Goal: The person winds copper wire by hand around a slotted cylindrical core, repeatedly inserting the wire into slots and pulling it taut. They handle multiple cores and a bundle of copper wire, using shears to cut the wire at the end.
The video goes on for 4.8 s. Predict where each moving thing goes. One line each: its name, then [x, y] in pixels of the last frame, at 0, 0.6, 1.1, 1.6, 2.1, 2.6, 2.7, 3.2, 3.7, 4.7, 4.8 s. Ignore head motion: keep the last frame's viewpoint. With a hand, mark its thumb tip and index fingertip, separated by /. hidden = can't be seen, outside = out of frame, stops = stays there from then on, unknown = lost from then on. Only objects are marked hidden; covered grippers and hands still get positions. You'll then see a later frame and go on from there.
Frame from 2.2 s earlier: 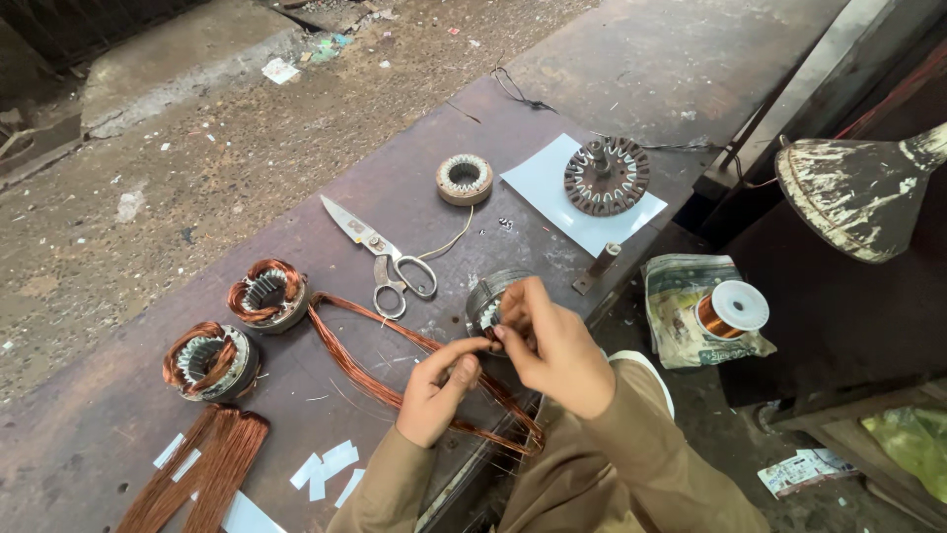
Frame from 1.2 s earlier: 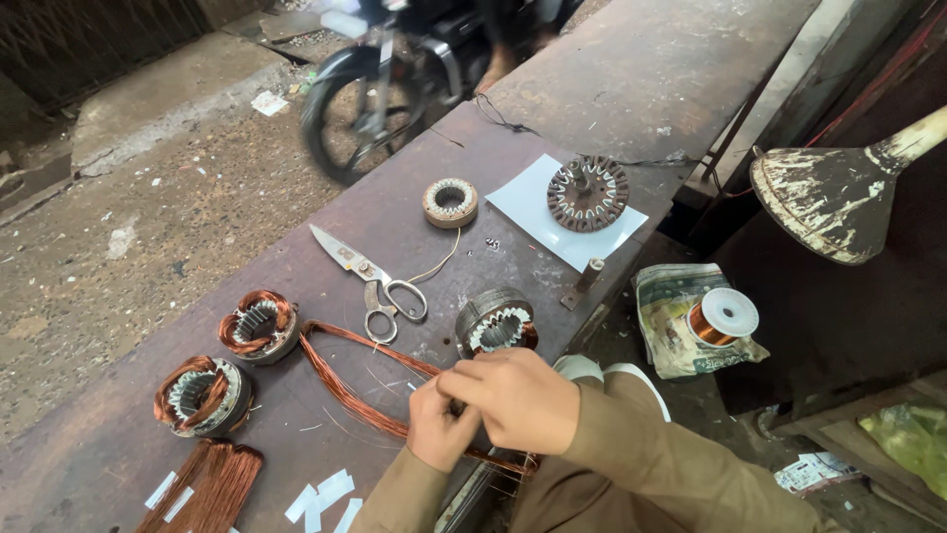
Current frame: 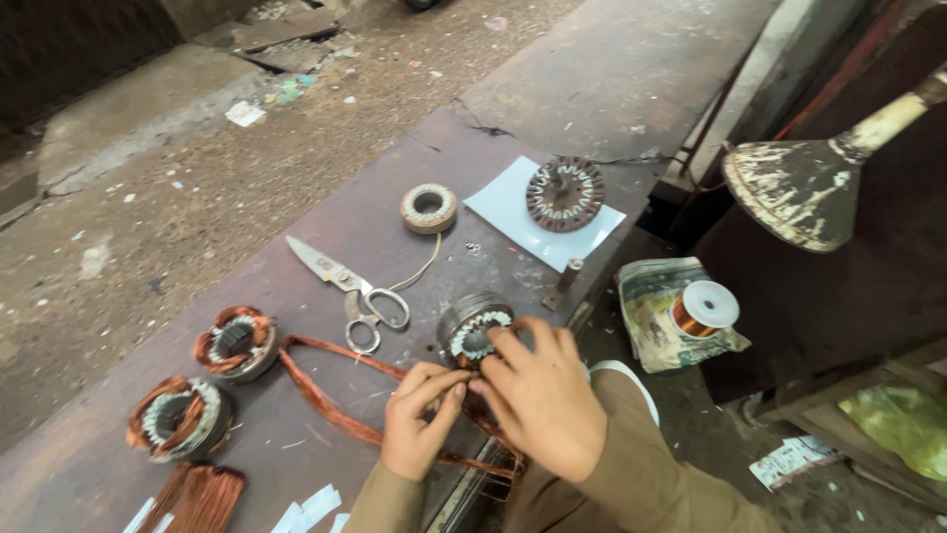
left hand: [460, 389]/[463, 374] [460, 394]/[462, 381] [454, 391]/[459, 378] [443, 388]/[443, 372] [289, 481]/[293, 464] [491, 414]/[451, 367] [510, 382]/[456, 333] [471, 333]/[467, 303] [482, 319]/[469, 302] [497, 382]/[486, 358] [490, 374]/[480, 354]
right hand: [480, 385]/[488, 367] [467, 378]/[464, 367] [464, 376]/[460, 360] [496, 321]/[504, 294] [472, 350]/[478, 304] [484, 343]/[486, 312] [491, 344]/[483, 315] [535, 381]/[523, 347] [519, 402]/[506, 372] [517, 373]/[506, 341] [517, 373]/[509, 346]

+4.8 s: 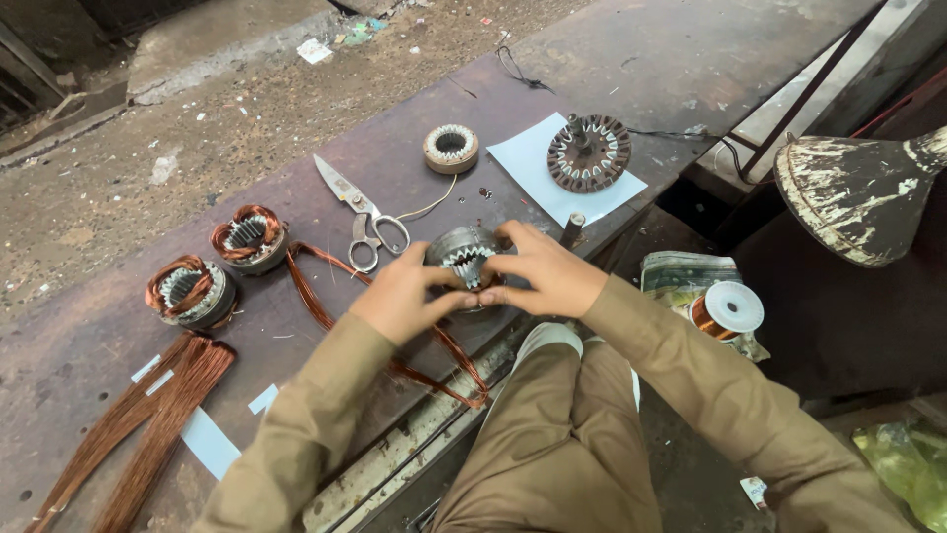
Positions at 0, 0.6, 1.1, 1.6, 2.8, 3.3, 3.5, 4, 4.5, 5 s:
left hand: [465, 301]/[461, 283] [469, 308]/[461, 286] [458, 307]/[458, 288] [418, 313]/[413, 296] [474, 310]/[467, 284] [471, 310]/[461, 284] [472, 308]/[461, 278] [470, 310]/[460, 278] stops

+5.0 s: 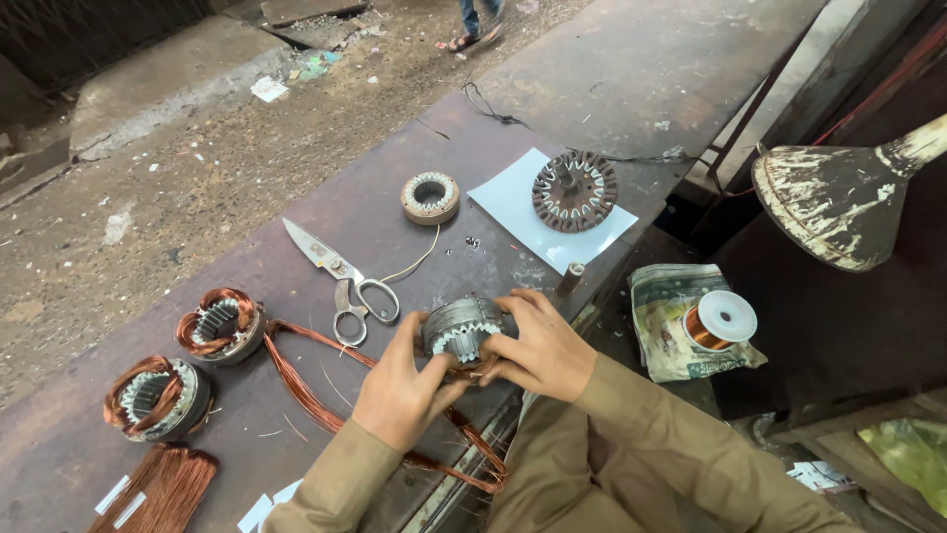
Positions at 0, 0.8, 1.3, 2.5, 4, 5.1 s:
left hand: [461, 389]/[447, 356] [460, 380]/[444, 364] [453, 352]/[446, 300] [464, 377]/[429, 351] [464, 373]/[431, 344] [454, 369]/[425, 354]
right hand: [487, 377]/[489, 347] [481, 367]/[486, 342] [470, 366]/[497, 288] [464, 371]/[477, 349] [457, 380]/[474, 345] [454, 370]/[476, 346]

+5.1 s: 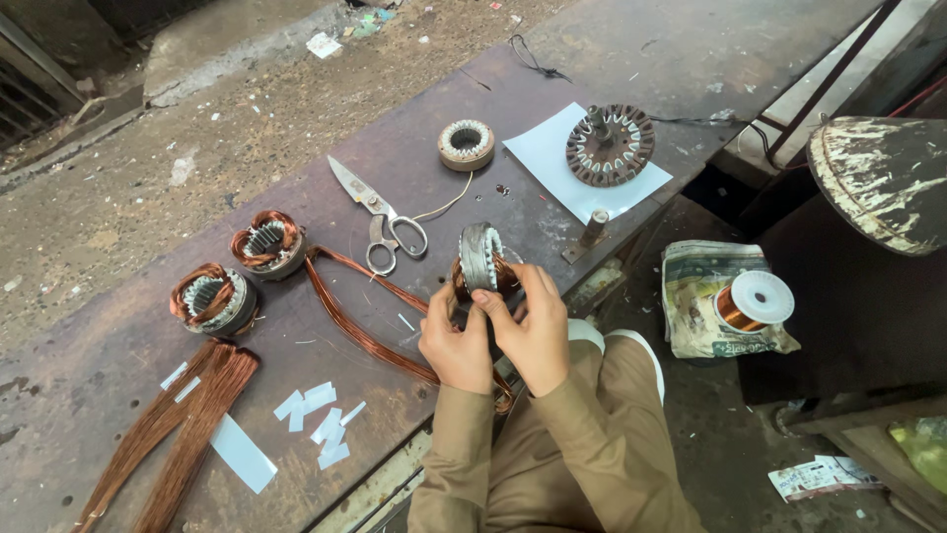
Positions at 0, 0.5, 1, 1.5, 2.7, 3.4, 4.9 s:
thin tied loop of copper wire: [397, 326] [397, 326] [397, 326] [397, 326] [397, 326] [397, 326] [413, 347]
left hand: [481, 298]/[455, 282] [490, 298]/[464, 284] [489, 292]/[462, 293] [487, 284]/[463, 291] [413, 332]/[408, 315] [449, 297]/[445, 265] [359, 278]/[367, 267]
right hand: [479, 292]/[502, 273] [489, 295]/[508, 277] [480, 298]/[514, 275] [487, 287]/[512, 269] [412, 262]/[438, 242] [476, 205]/[471, 213] [520, 371]/[491, 380]

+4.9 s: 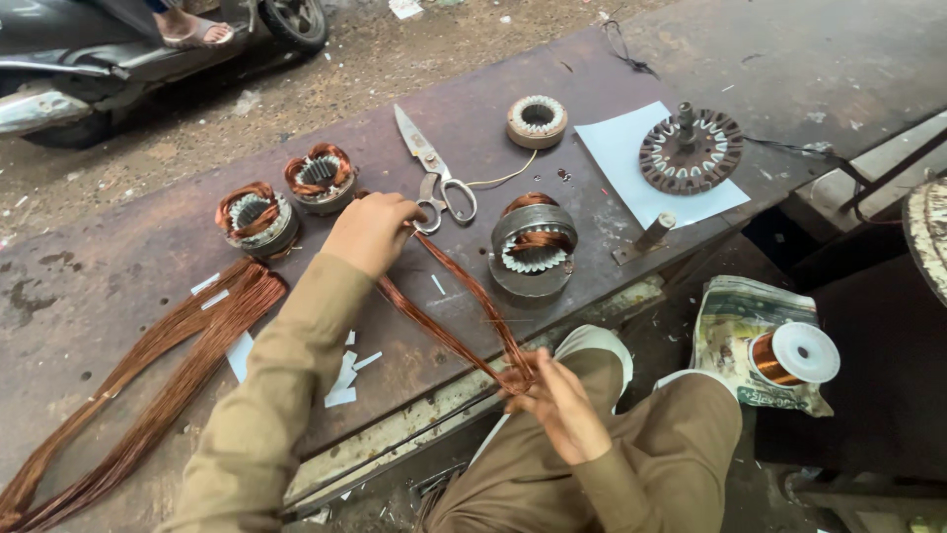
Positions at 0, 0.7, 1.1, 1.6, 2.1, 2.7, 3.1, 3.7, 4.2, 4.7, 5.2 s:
thin tied loop of copper wire: [448, 306] [441, 313] [432, 328] [428, 348] [440, 352] [441, 343] [448, 350] [448, 357] [452, 356] [461, 362] [438, 363]
left hand: [410, 227]/[420, 218] [388, 232]/[411, 214] [369, 242]/[389, 211] [346, 285]/[378, 255] [380, 292]/[385, 279] [392, 276]/[384, 255] [412, 223]/[417, 205] [434, 257]/[446, 253] [451, 176]/[452, 175] [506, 148]/[503, 151] [452, 201]/[459, 182]
right hand: [547, 356]/[514, 359] [526, 378]/[501, 383] [537, 384]/[516, 388] [558, 387]/[539, 387] [562, 391]/[542, 392] [564, 387]/[545, 389] [560, 386]/[542, 380] [560, 390]/[542, 390] stops

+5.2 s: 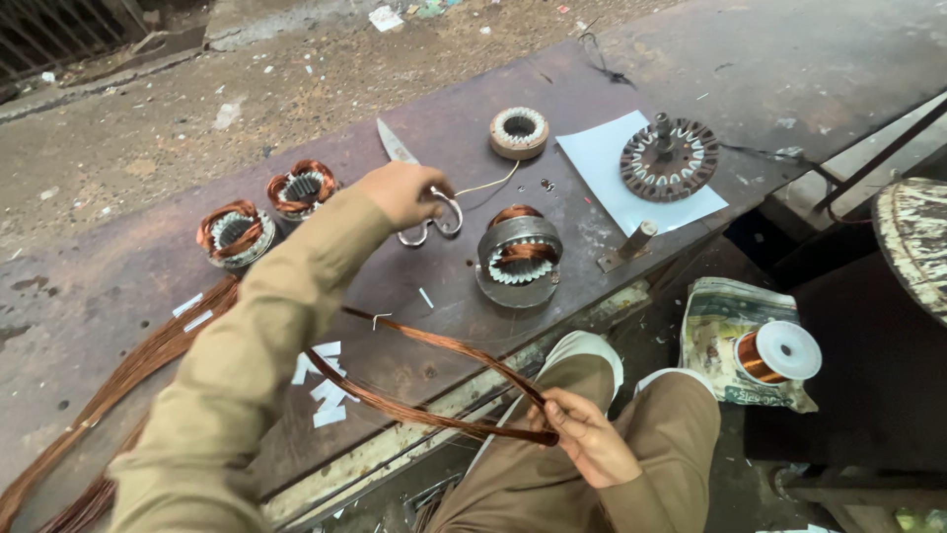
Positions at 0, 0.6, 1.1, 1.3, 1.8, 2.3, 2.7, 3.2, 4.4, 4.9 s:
thin tied loop of copper wire: [429, 378] [423, 372] [413, 409] [402, 463] [526, 483] [584, 481] [556, 466] [528, 456] [511, 473] [497, 478]
left hand: [438, 213]/[444, 194] [341, 324]/[350, 305] [275, 371]/[279, 348] [230, 473]/[241, 419] [361, 513]/[374, 484] [420, 473]/[437, 453] [440, 458]/[457, 441] [414, 453]/[433, 433] [351, 480]/[364, 465] [339, 488]/[345, 468]
right hand: [554, 406]/[537, 400] [555, 403]/[538, 409] [563, 410]/[545, 406] [571, 425]/[554, 425] [670, 420]/[657, 432] [746, 424]/[725, 435] [731, 418]/[732, 410] outside/[492, 501] [560, 373]/[553, 348] [680, 309]/[671, 287]

